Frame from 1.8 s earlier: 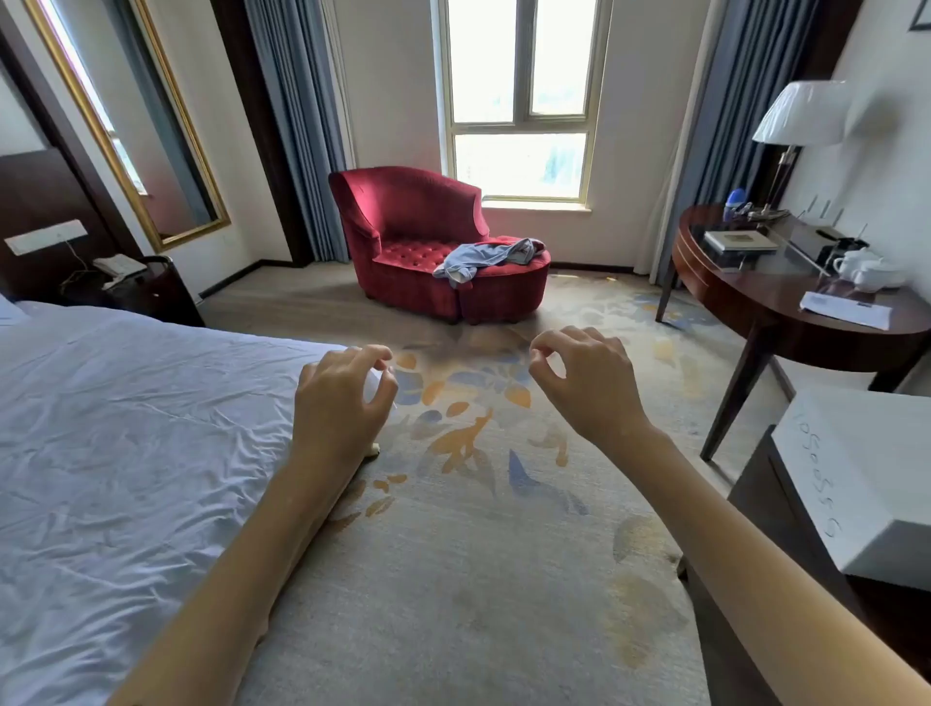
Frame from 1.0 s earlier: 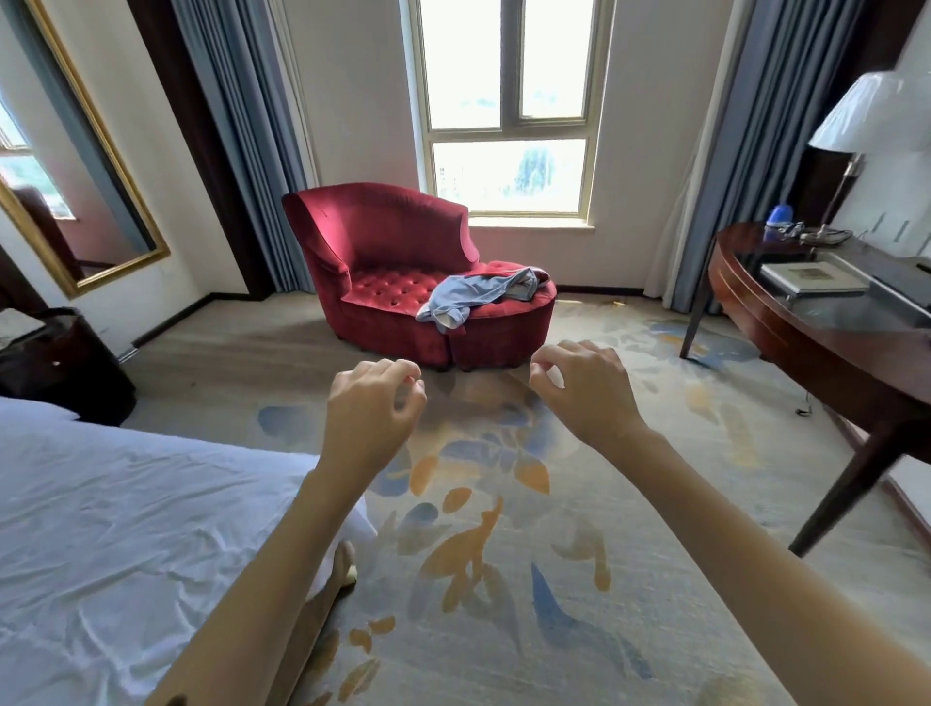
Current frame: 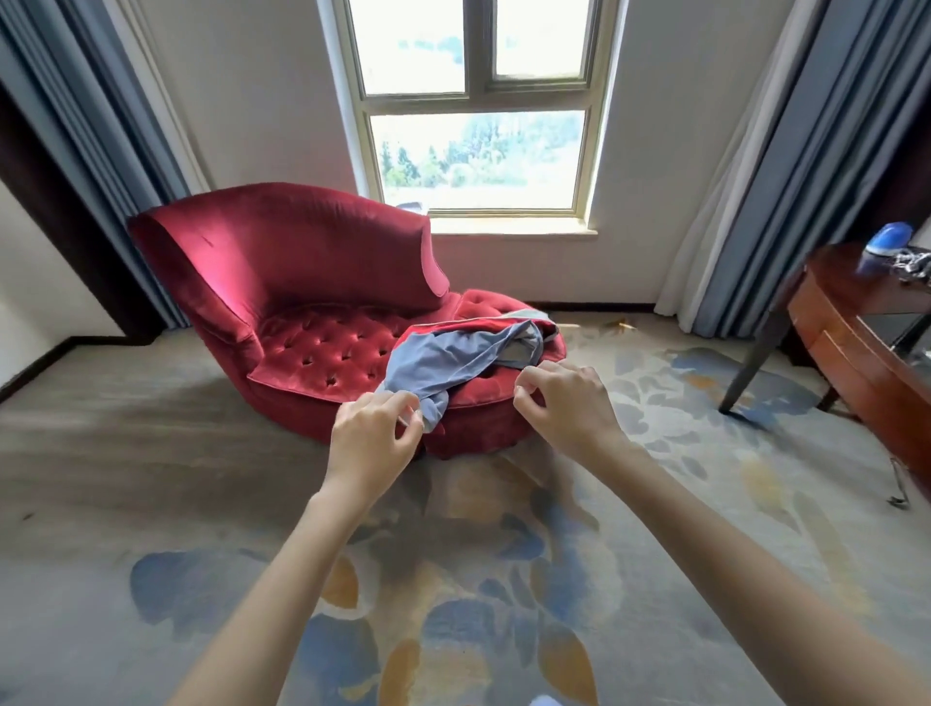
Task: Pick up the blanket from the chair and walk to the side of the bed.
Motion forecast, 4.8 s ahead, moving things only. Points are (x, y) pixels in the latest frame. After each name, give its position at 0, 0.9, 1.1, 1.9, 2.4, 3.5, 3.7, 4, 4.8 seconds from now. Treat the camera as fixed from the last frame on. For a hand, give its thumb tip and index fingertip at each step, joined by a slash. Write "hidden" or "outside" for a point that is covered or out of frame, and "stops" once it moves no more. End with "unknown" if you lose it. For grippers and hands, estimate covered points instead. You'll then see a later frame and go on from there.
blue, red and gray striped blanket: (457, 357) (457, 357) (457, 357) (457, 357) (458, 354) (360, 267) (312, 257) (209, 267) outside
left hand: (413, 414)/(413, 412) (404, 285)/(403, 285) (407, 294)/(406, 292) (432, 364)/(415, 345) (431, 364)/(424, 359) (323, 280)/(317, 270) (275, 280)/(263, 266) (179, 307)/(150, 295) outside
right hand: (521, 383)/(524, 390) (454, 267)/(458, 271) (457, 277)/(460, 278) (489, 347)/(476, 325) (489, 346)/(481, 336) (392, 267)/(388, 260) (344, 251)/(338, 243) (247, 246)/(235, 237) outside

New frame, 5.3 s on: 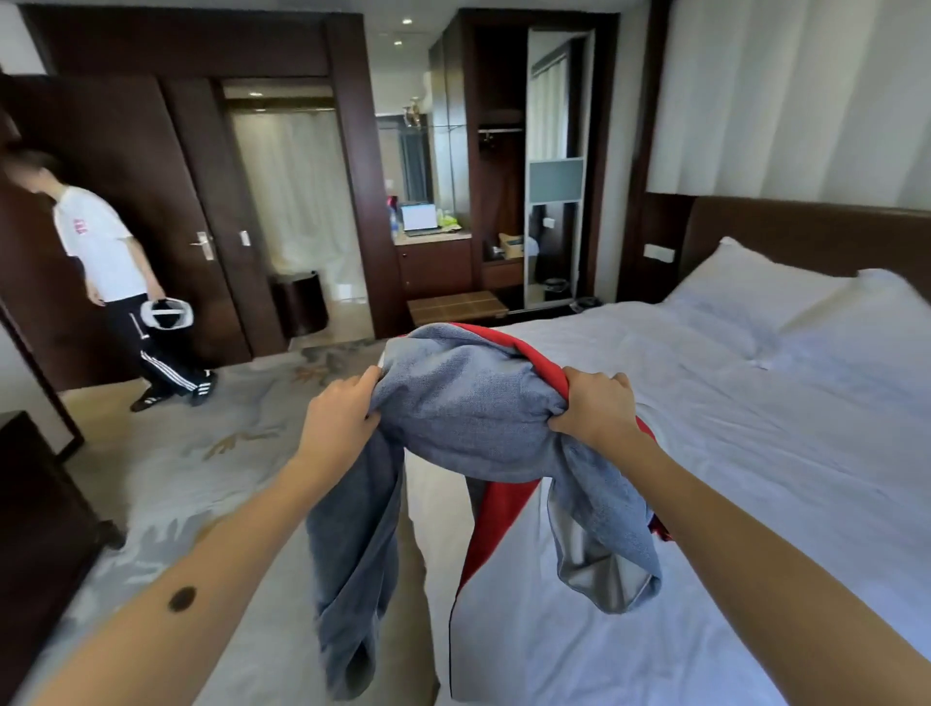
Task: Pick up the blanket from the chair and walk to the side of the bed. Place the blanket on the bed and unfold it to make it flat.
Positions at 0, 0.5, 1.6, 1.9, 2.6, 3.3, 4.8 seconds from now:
blue, red and gray striped blanket: (468, 415) (401, 331) (516, 316) (530, 380) (526, 448) (522, 420) (532, 442)
left hand: (365, 404)/(372, 381) (341, 321)/(345, 310) (495, 300)/(505, 295) (504, 370)/(516, 366) (500, 442)/(512, 441) (479, 397)/(481, 395) (523, 437)/(519, 439)
right hand: (545, 412)/(555, 384) (451, 334)/(459, 320) (538, 330)/(548, 326) (543, 399)/(557, 400) (544, 479)/(555, 481) (514, 406)/(524, 403) (561, 445)/(553, 439)

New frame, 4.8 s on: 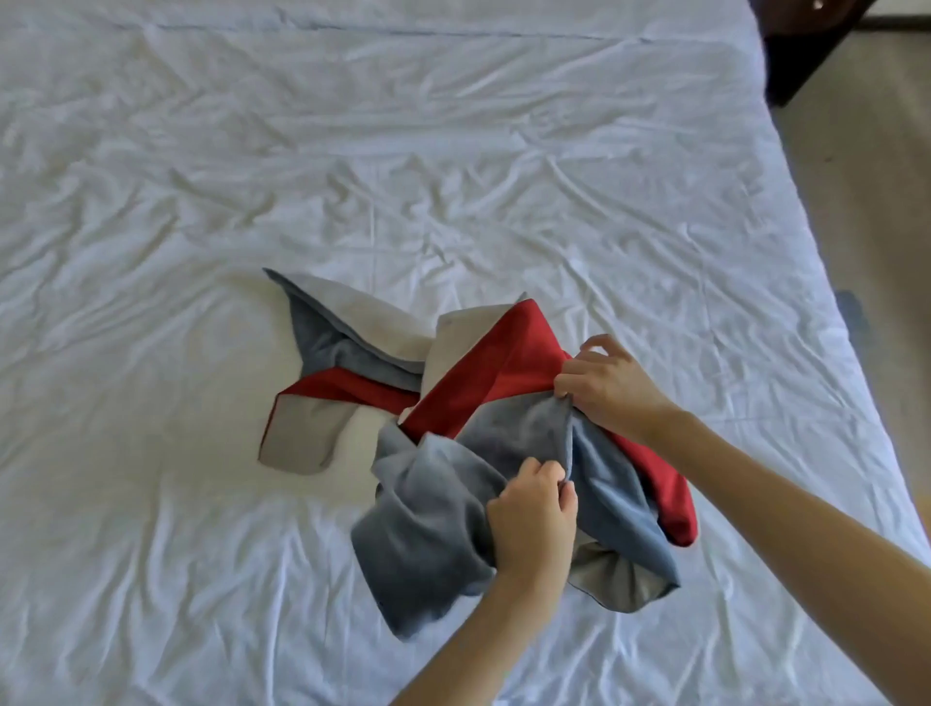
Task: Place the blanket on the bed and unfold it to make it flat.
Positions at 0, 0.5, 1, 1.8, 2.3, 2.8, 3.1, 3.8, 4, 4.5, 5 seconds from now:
blue, red and gray striped blanket: (487, 429) (523, 448) (529, 452) (511, 450) (498, 461) (387, 460) (435, 456) (568, 473) (563, 475) (558, 477) (532, 478)
left hand: (570, 479)/(564, 488) (622, 502)/(617, 507) (509, 443)/(514, 433) (451, 457)/(458, 444) (419, 400)/(422, 398) (277, 303)/(282, 301) (384, 303)/(389, 298) (659, 332)/(655, 327) (647, 340)/(641, 329) (485, 431)/(486, 391) (433, 431)/(427, 425)
right hand: (594, 392)/(578, 403) (644, 424)/(632, 433) (606, 458)/(585, 444) (452, 553)/(448, 552) (468, 552)/(465, 554) (343, 521)/(339, 523) (471, 523)/(469, 519) (722, 532)/(722, 519) (708, 524)/(709, 510) (544, 545)/(554, 529) (467, 588)/(461, 593)

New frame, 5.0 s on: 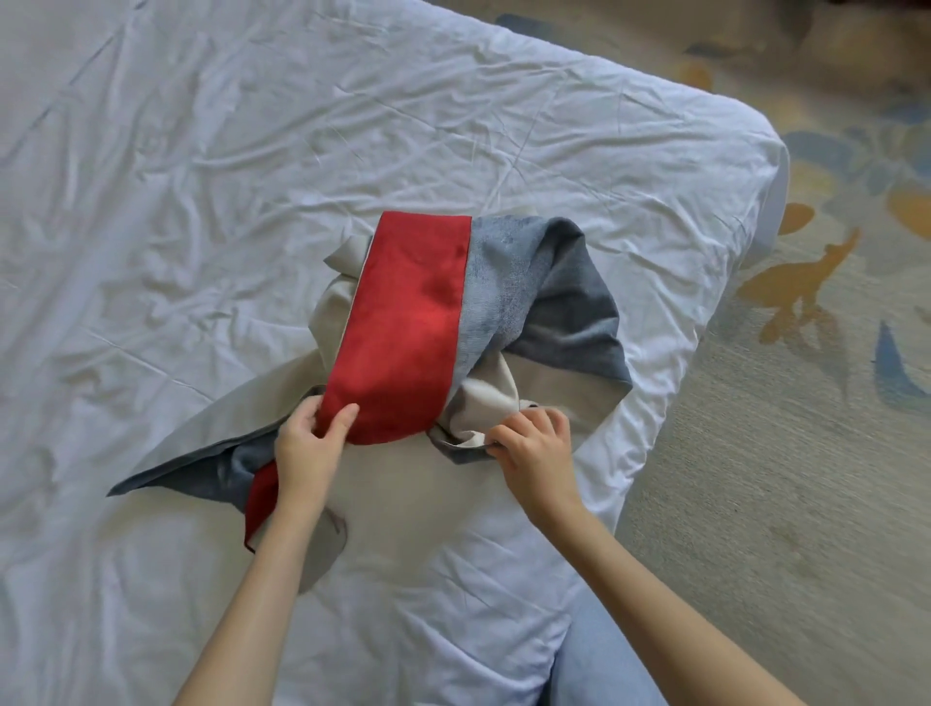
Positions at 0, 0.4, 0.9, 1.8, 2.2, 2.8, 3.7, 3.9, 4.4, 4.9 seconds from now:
blue, red and gray striped blanket: (444, 342) (425, 362) (410, 355) (422, 380) (405, 424) (412, 362) (413, 353) (411, 350) (418, 335) (418, 341)
left hand: (349, 404)/(342, 407) (300, 396)/(294, 403) (286, 393)/(280, 396) (261, 412)/(253, 426) (243, 436)/(229, 457) (297, 320)/(287, 336) (504, 434)/(470, 404) (476, 423)/(460, 411) (415, 356)/(419, 355) (430, 385)/(432, 382)
right hand: (503, 450)/(501, 457) (530, 460)/(521, 456) (509, 355)/(522, 356) (550, 431)/(549, 445) (526, 412)/(528, 426) (537, 274)/(541, 284) (529, 271)/(535, 282) (531, 280)/(534, 286) (473, 405)/(479, 409) (486, 433)/(487, 446)

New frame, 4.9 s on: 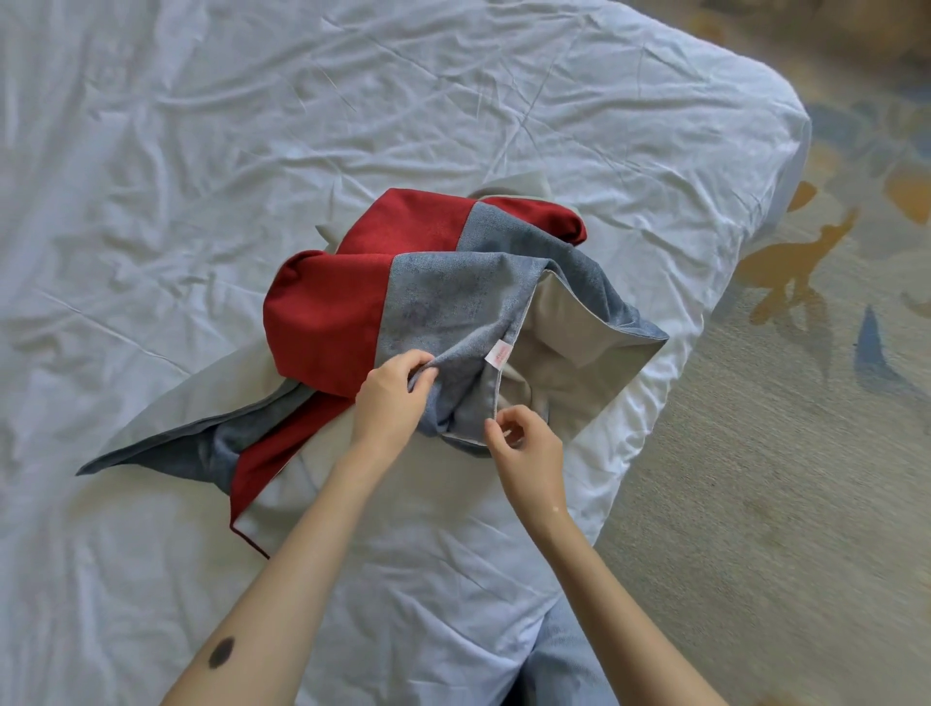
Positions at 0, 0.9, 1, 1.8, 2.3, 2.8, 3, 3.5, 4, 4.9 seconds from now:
blue, red and gray striped blanket: (419, 320) (450, 451) (448, 458) (425, 437) (422, 435) (403, 501) (383, 562) outside outside outside
left hand: (430, 368)/(433, 365) (424, 546)/(424, 541) (417, 552)/(419, 546) (329, 507)/(333, 509) (375, 518)/(365, 538) (298, 571)/(295, 591) (248, 629)/(246, 644) outside outside outside
right hand: (490, 422)/(491, 435) (563, 628)/(565, 645) (556, 630)/(557, 645) (542, 605)/(549, 630) (531, 601)/(533, 614) (528, 661)/(538, 693) outside outside outside outside

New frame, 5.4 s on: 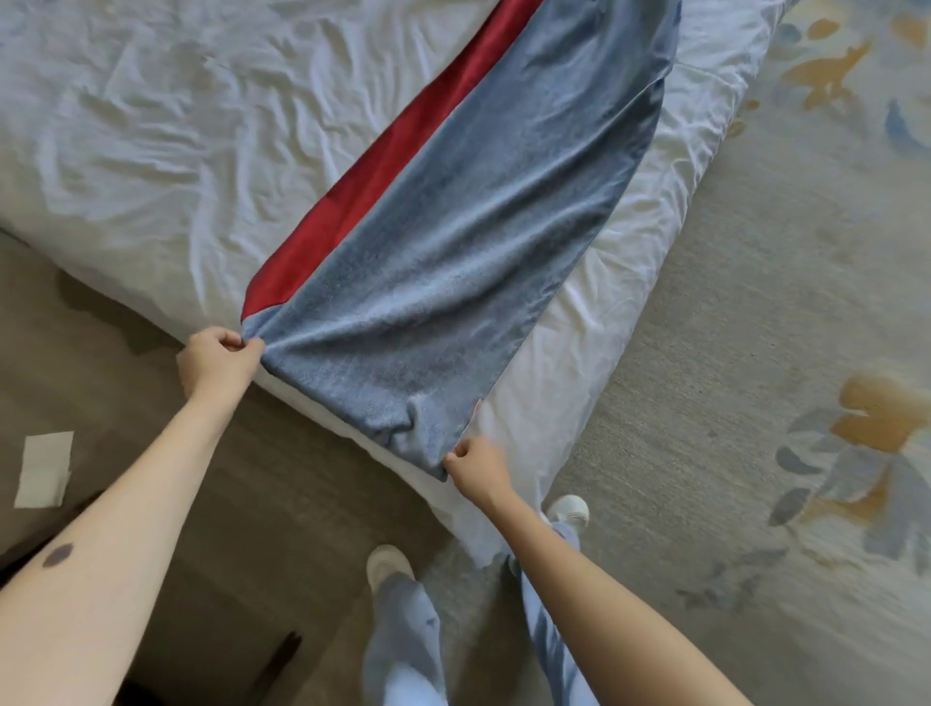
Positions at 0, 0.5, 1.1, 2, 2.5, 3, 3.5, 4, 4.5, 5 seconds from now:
blue, red and gray striped blanket: (487, 226) (426, 279) (411, 200) (457, 191) (445, 230) (462, 263) (458, 284) (466, 279) stops
left hand: (258, 343)/(254, 351) (249, 342)/(254, 359) (217, 351)/(233, 350) (287, 301)/(283, 309) (209, 298)/(208, 307) (191, 313)/(190, 318) (184, 337)/(182, 339) (219, 287)/(215, 272) (375, 239)/(379, 216) (419, 195)/(414, 190)
right hand: (452, 463)/(460, 470) (445, 439)/(458, 437) (267, 337)/(295, 329) (364, 265)/(380, 275) (357, 350)/(363, 358) (479, 422)/(494, 440) (472, 454)/(463, 465) (477, 392)/(501, 393) (474, 274)/(490, 256) (487, 219)/(489, 223)

